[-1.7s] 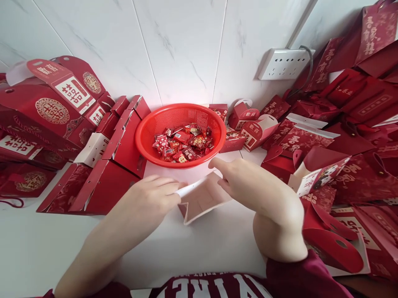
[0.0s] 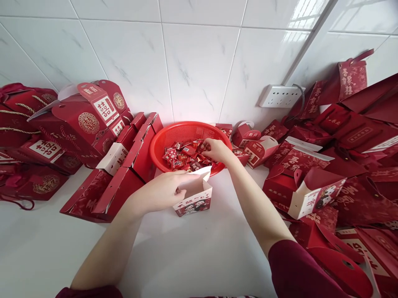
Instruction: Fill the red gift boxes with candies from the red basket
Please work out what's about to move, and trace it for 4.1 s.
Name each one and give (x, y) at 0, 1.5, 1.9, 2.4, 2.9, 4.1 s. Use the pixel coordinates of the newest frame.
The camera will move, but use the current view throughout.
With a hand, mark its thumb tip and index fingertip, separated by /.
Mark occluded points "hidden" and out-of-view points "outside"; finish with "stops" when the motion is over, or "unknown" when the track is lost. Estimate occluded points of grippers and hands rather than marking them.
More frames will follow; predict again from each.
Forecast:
small red and cream gift box with bride and groom picture: (193, 196) (201, 198) (201, 198) (201, 199) (204, 197) (218, 193)
bunch of red wrapped candies: (201, 150) (217, 168) (202, 176) (202, 186) hidden hidden
left hand: (182, 189)/(205, 176) (192, 188)/(206, 180) (191, 187)/(196, 186) (187, 187)/(204, 182) (194, 192)/(196, 199) (188, 149)/(185, 147)
right hand: (203, 153)/(204, 149) (217, 173)/(203, 170) (202, 184)/(198, 176) (211, 195)/(207, 193) (214, 190)/(202, 192) (243, 165)/(241, 165)

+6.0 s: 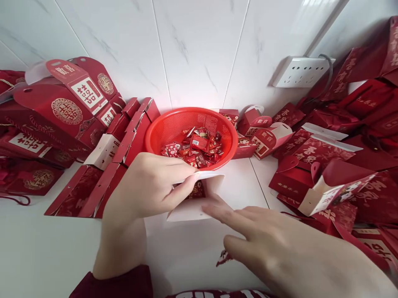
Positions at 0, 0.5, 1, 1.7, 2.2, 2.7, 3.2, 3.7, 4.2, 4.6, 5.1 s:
small red and cream gift box with bride and groom picture: (196, 198) (210, 215) (204, 196) (204, 198) (202, 200) (201, 196) (202, 202) (201, 197) stops
bunch of red wrapped candies: (224, 257) (214, 220) (204, 184) hidden hidden hidden hidden hidden hidden hidden hidden
bunch of red and gold wrapped candies: hidden hidden hidden hidden hidden hidden (203, 149) (198, 133) (196, 136) (197, 136) (199, 141)
left hand: (195, 174)/(177, 191) (203, 182)/(190, 196) (206, 175)/(196, 186) (205, 178)/(188, 187) (201, 181)/(204, 184) (197, 183)/(198, 179) (203, 200)/(203, 181) (203, 149)/(198, 148) (196, 139)/(187, 153) (194, 137)/(189, 149) (198, 141)/(198, 134)
right hand: (248, 244)/(241, 261) (247, 211)/(234, 218) (221, 181)/(216, 183) (217, 173)/(216, 180) (210, 145)/(212, 145) (204, 142)/(205, 139) (200, 152)/(202, 150) (205, 138)/(204, 125) (205, 138)/(205, 142) (201, 141)/(206, 144) (222, 144)/(209, 141)

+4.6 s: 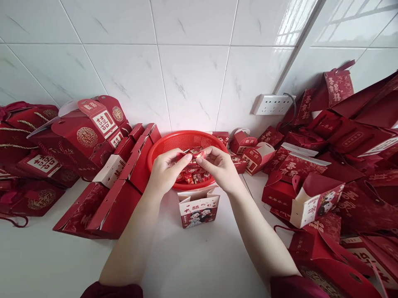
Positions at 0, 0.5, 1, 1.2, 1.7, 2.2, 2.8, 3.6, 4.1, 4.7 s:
small red and cream gift box with bride and groom picture: (199, 208) (199, 208) (201, 210) (195, 206) (197, 216) (206, 227) (205, 203) (204, 202) (204, 206) (204, 207)
bunch of red and gold wrapped candies: (195, 155) (197, 159) (216, 188) (220, 227) (218, 268) (236, 234) (208, 187) hidden hidden hidden
left hand: (192, 155)/(188, 166) (195, 158)/(195, 153) (204, 194)/(202, 194) (197, 187)/(190, 199) (197, 194)/(205, 193) (211, 201)/(215, 203) (206, 182)/(199, 192) (207, 188)/(207, 190) (198, 195)/(194, 199) (203, 197)/(188, 203)
right hand: (198, 159)/(202, 161) (214, 161)/(204, 159) (222, 188)/(209, 170) (220, 228)/(196, 208) (241, 270)/(194, 244) (251, 237)/(223, 211) (220, 181)/(213, 185) (218, 192)/(209, 178) (212, 194)/(225, 198) (213, 189)/(224, 193)

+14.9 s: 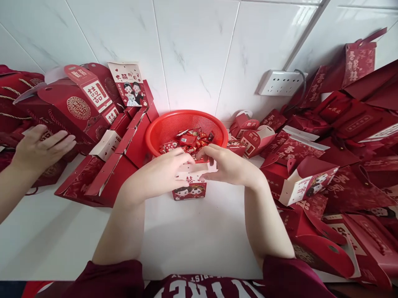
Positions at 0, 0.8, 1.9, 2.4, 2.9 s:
small red and cream gift box with two cartoon faces: (190, 181) (197, 187) (188, 183) (192, 181) (194, 180)
bunch of red wrapped candies: hidden hidden hidden (180, 145) (196, 143)
left hand: (190, 178)/(190, 171) (182, 183)/(190, 174) (178, 184)/(204, 169) unknown
right hand: (203, 174)/(201, 165) (210, 175)/(208, 173) (192, 144)/(191, 144) (182, 149)/(182, 146) (206, 141)/(201, 138)

